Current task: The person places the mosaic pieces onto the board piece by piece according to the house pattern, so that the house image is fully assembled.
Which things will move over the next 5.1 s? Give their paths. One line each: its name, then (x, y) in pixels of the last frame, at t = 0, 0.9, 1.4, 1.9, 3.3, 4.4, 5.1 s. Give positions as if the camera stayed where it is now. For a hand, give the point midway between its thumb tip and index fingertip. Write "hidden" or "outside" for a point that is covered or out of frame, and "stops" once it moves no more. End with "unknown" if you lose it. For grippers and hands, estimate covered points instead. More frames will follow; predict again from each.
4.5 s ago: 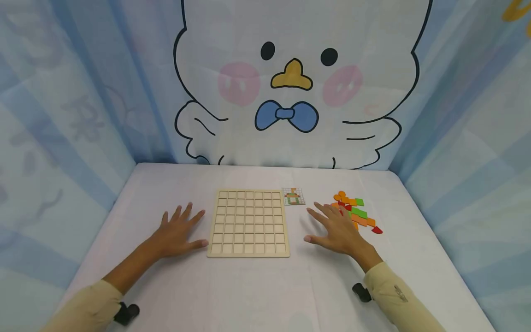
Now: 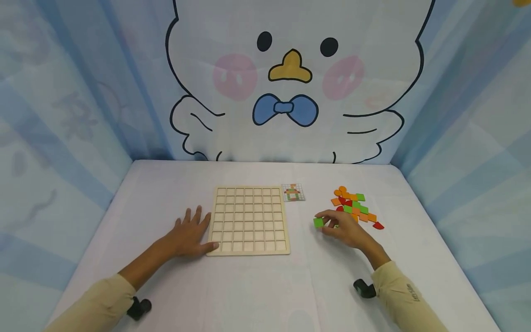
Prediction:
green square mosaic tile: (319, 222) (283, 225) (267, 230) (251, 234) (232, 244) stops
right hand: (319, 223) (284, 227) (269, 231) (253, 235) (233, 244) (235, 245) (243, 236)

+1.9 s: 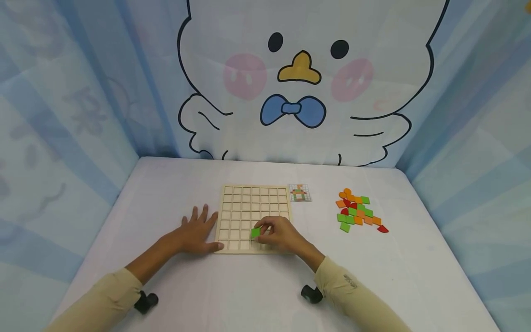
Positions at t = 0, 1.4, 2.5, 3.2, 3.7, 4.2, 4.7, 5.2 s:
green square mosaic tile: (256, 233) (236, 243) stops
right hand: (258, 234) (238, 243) (239, 244) (248, 235) (291, 222) (327, 223) (344, 224) (346, 226)

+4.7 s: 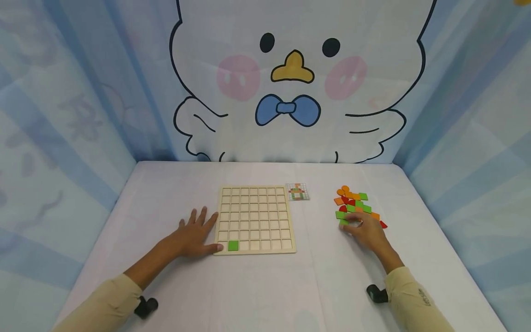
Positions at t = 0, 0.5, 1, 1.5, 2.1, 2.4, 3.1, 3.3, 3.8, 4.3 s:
green square mosaic tile: (344, 223) (344, 224) (344, 224) (344, 225) (337, 225) (325, 223) (291, 223) (283, 224) (262, 226) (246, 231)
right hand: (343, 221) (344, 223) (344, 222) (340, 226) (332, 226) (319, 226) (290, 224) (282, 225) (262, 227) (246, 232)

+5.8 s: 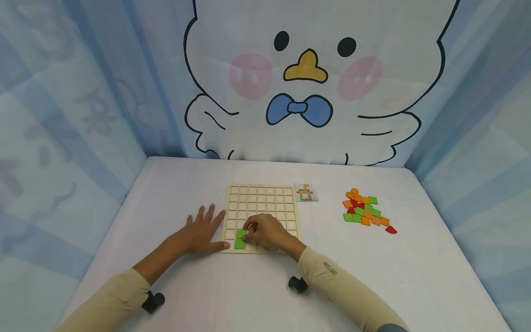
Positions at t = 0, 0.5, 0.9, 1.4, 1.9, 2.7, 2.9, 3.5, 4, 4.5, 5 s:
green square mosaic tile: (348, 218) (348, 218) (348, 218) (348, 218) (348, 217) (348, 217) (348, 218) (348, 218) (348, 219) (341, 220) (318, 218)
right hand: (245, 234) (245, 233) (245, 232) (266, 223) (318, 220) (347, 216) (346, 217) (346, 218) (344, 218) (333, 219) (311, 218)

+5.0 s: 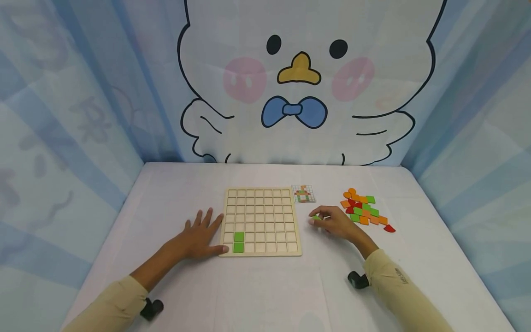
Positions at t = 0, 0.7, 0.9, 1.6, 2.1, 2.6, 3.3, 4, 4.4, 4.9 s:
green square mosaic tile: (316, 219) (279, 218) (272, 218) (250, 223) (241, 225) stops
right hand: (309, 219) (279, 219) (272, 220) (250, 223) (241, 226) (242, 226) (242, 226) (247, 223) (284, 215) (329, 218)

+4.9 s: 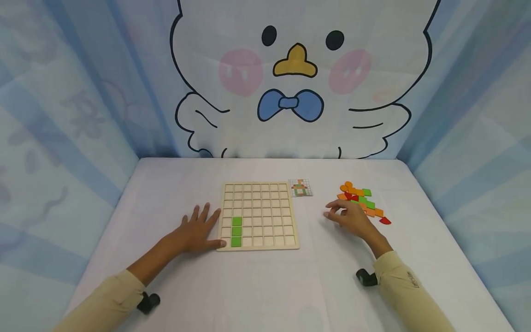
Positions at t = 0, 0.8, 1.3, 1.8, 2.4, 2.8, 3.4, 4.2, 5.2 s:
right hand: (325, 211) (364, 214) (372, 217) (373, 214) (365, 216) (362, 215) stops

